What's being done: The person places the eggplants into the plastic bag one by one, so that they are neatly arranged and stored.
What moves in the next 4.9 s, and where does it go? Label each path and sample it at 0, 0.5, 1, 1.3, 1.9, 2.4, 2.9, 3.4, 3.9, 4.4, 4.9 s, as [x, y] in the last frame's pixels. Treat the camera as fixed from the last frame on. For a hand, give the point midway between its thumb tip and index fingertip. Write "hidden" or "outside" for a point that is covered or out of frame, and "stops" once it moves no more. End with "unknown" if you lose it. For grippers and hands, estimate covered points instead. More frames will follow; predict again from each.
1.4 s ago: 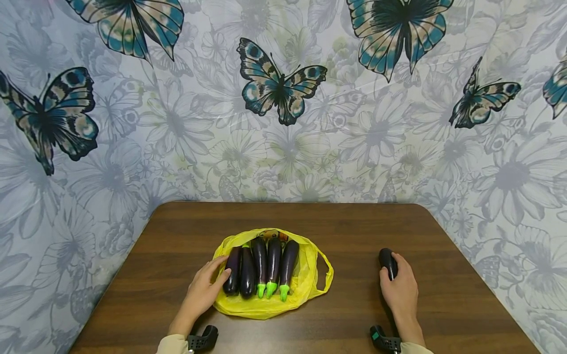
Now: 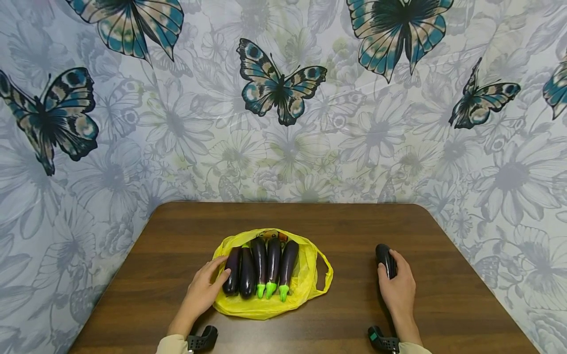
dark purple eggplant: [387, 262] [385, 259] [381, 258] [376, 258] [369, 258] [362, 258] [351, 260] [343, 261] [332, 263] [322, 265] hidden
right hand: [387, 260] [386, 258] [380, 256] [376, 256] [370, 256] [363, 257] [351, 258] [343, 260] [330, 262] [322, 264] unknown

